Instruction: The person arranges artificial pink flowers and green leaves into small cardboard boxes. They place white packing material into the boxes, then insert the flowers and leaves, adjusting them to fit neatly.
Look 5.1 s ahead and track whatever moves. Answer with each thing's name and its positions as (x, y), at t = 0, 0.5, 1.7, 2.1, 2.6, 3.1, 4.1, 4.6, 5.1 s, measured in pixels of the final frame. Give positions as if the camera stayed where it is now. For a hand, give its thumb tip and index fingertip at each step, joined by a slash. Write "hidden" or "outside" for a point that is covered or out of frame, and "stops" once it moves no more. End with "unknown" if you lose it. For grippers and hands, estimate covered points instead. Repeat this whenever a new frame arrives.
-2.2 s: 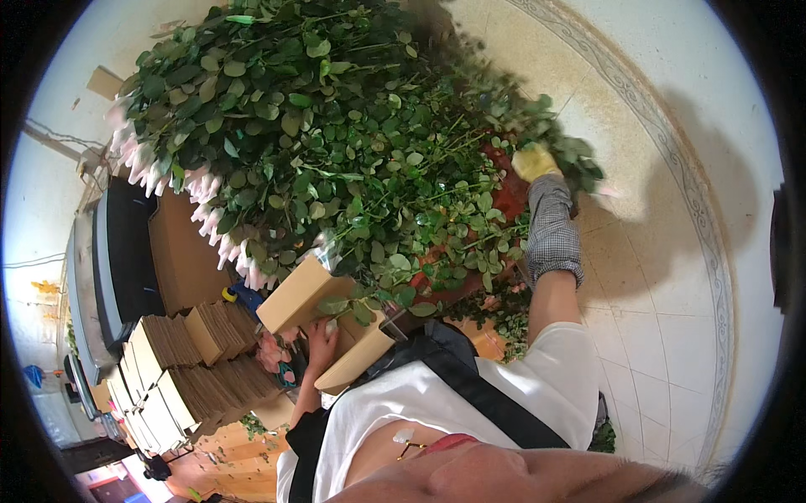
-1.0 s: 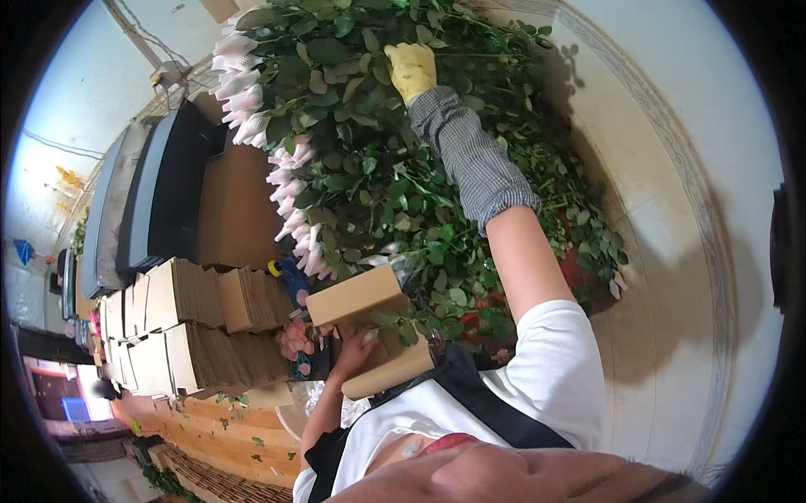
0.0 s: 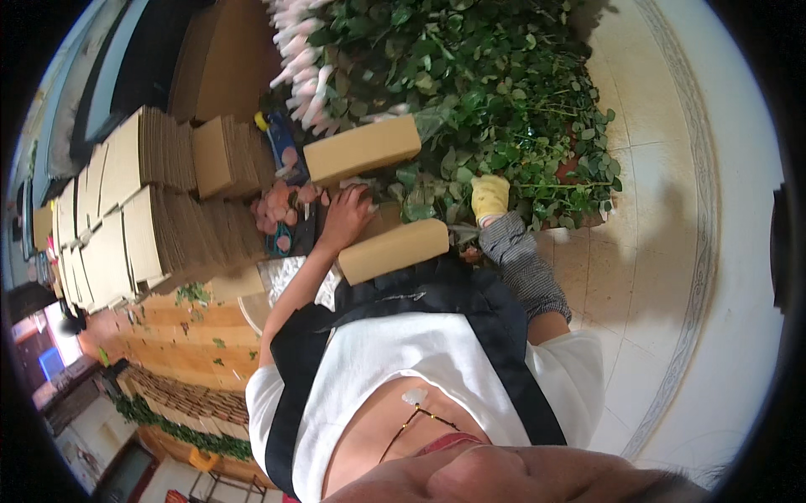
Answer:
pink rose with leafy stem: hidden hidden outside (582, 125) (476, 156) (429, 191) (438, 196) stops
left hand: (370, 216)/(370, 199) (359, 210)/(362, 196) (361, 232)/(368, 220) (365, 229)/(367, 215) (356, 230)/(356, 204) (347, 218)/(360, 201) (357, 222)/(362, 207) stops
right hand: (477, 186)/(480, 185) (500, 202)/(489, 199) outside (593, 124)/(599, 112) (473, 166)/(467, 162) (430, 188)/(428, 183) (446, 196)/(448, 192) (442, 196)/(445, 196) outside

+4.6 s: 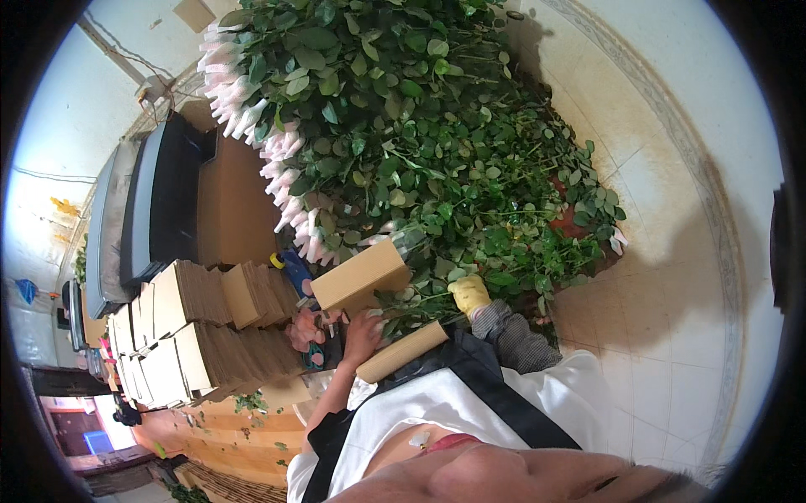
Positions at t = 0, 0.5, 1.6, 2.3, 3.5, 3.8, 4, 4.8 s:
pink rose with leafy stem: hidden hidden (638, 181) (591, 192) (591, 192) (591, 192) (591, 192) (586, 184)
pink rose with leafy stem: hidden hidden hidden (359, 37) (451, 279) (443, 288) (450, 287) (454, 289)
left hand: (378, 334)/(379, 318) (381, 335)/(381, 320) (377, 335)/(378, 318) (381, 330)/(383, 315) (380, 331)/(371, 312) (377, 332)/(372, 307) (374, 326)/(371, 306) (364, 344)/(362, 314)
right hand: (452, 291)/(455, 289) (343, 46)/(336, 19) (643, 170)/(641, 158) (366, 40)/(364, 29) (457, 270)/(460, 275) (448, 276)/(453, 279) (448, 281)/(443, 278) (590, 194)/(591, 192)

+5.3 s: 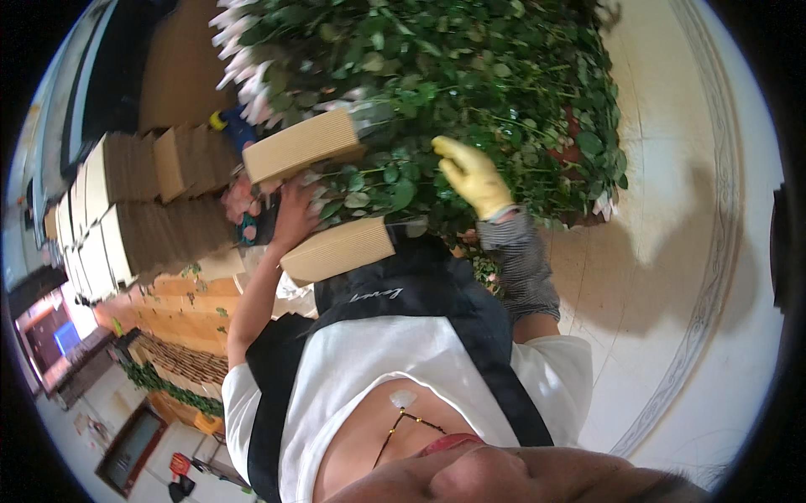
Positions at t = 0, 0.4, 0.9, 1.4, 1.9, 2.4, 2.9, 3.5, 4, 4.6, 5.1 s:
pink rose with leafy stem: hidden hidden hidden hidden hidden outside (423, 173) (416, 172) (373, 162) stops
left hand: (318, 217)/(316, 183) (329, 210)/(323, 182) (327, 212)/(324, 183) (324, 210)/(319, 182) (326, 215)/(320, 187) (335, 209)/(326, 182) (329, 204)/(318, 179) (333, 210)/(322, 182) (310, 216)/(299, 197) (339, 229)/(333, 232) (305, 232)/(304, 239)
right hand: (443, 163)/(439, 144) (422, 153)/(418, 143) (414, 172)/(416, 171) (429, 172)/(437, 151) unknown

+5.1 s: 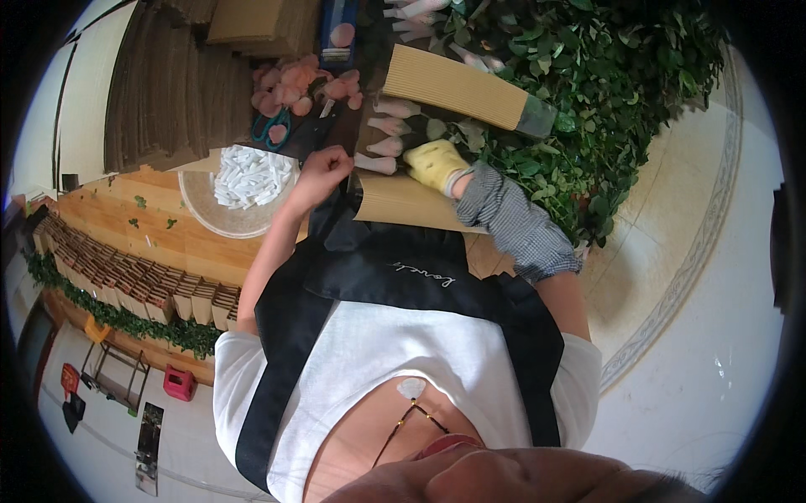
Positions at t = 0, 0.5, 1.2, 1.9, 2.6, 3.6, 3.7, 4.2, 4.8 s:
left hand: (351, 161)/(343, 168) (349, 138)/(334, 143) (376, 129)/(364, 135) (388, 111)/(379, 106) (407, 119)/(397, 123) (392, 148)/(388, 136) (393, 147)/(389, 140) (313, 133)/(310, 125) (361, 143)/(360, 140)
right hand: (416, 164)/(418, 165) (401, 151)/(410, 149) (418, 135)/(425, 134) (430, 127)/(436, 128) (432, 110)/(435, 107) (409, 148)/(413, 149) (408, 150)/(413, 151) (406, 151)/(411, 148) (405, 159)/(408, 157)

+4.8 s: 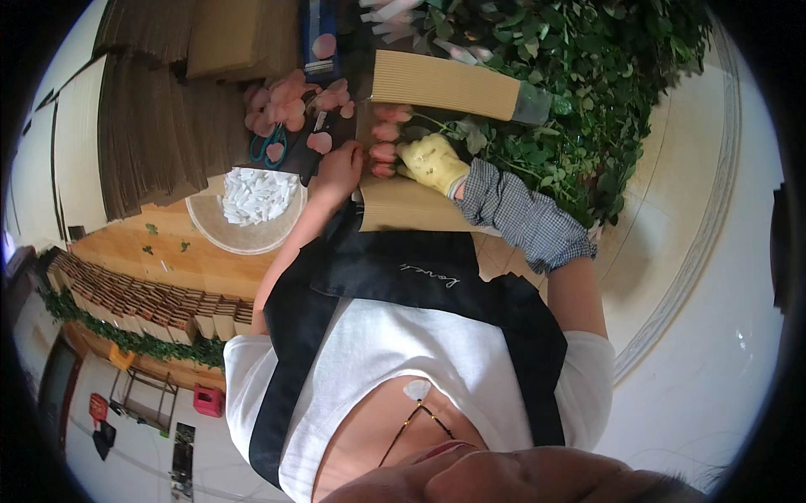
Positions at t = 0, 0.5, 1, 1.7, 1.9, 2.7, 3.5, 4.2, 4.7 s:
left hand: (360, 151)/(359, 147) (375, 171)/(379, 152) (372, 173)/(379, 152) (386, 127)/(377, 103) (384, 132)/(380, 108) (385, 131)/(378, 111) (371, 149)/(366, 137) (345, 135)/(344, 132) (382, 142)/(377, 138)
right hand: (406, 161)/(408, 158) (399, 161)/(400, 152) (406, 134)/(410, 127) (398, 135)/(403, 118) (397, 136)/(403, 121) (397, 129)/(397, 125) (401, 134)/(399, 121) (386, 130)/(385, 108) (401, 137)/(393, 104)

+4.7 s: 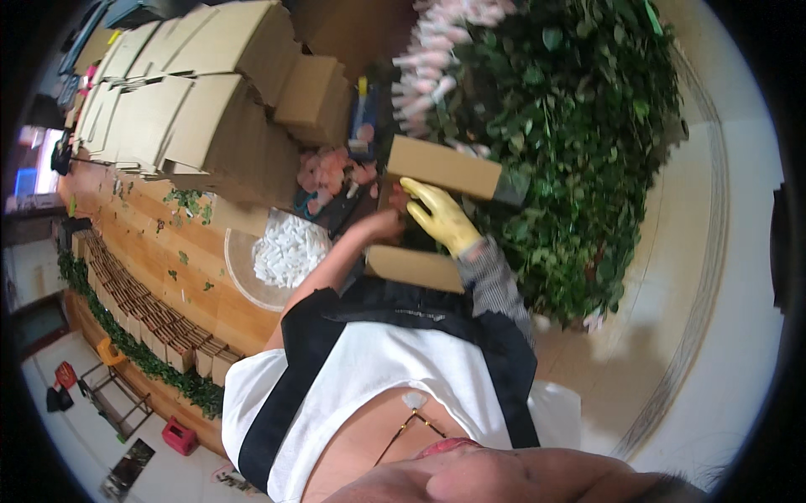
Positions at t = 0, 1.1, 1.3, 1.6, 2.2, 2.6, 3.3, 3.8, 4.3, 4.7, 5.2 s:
large corrugated cardboard sheet: hidden outside outside (431, 38) (474, 149) (451, 140) (432, 145) (428, 143) (441, 173) (433, 173) (427, 174)
small cardboard piece: (305, 91) (305, 91) (305, 91) (305, 91) (305, 91) (305, 91) (305, 91) (305, 91) (305, 91) (313, 87) (341, 186)
left hand: (400, 223)/(398, 221) (432, 234)/(423, 236) (417, 229)/(408, 220) (414, 225)/(407, 225) (397, 205)/(403, 212) (379, 224)/(374, 230) (378, 177)/(374, 162) (385, 222)/(381, 210) (434, 176)/(437, 160) (329, 97)/(300, 85) (337, 200)/(334, 144)
right hand: (410, 206)/(407, 181) (405, 19)/(409, 18) outside outside (416, 218)/(414, 197) (440, 227)/(434, 198) (407, 218)/(399, 196) (407, 216)/(397, 196) (419, 224)/(409, 196) (418, 229)/(406, 195) (414, 227)/(401, 197)

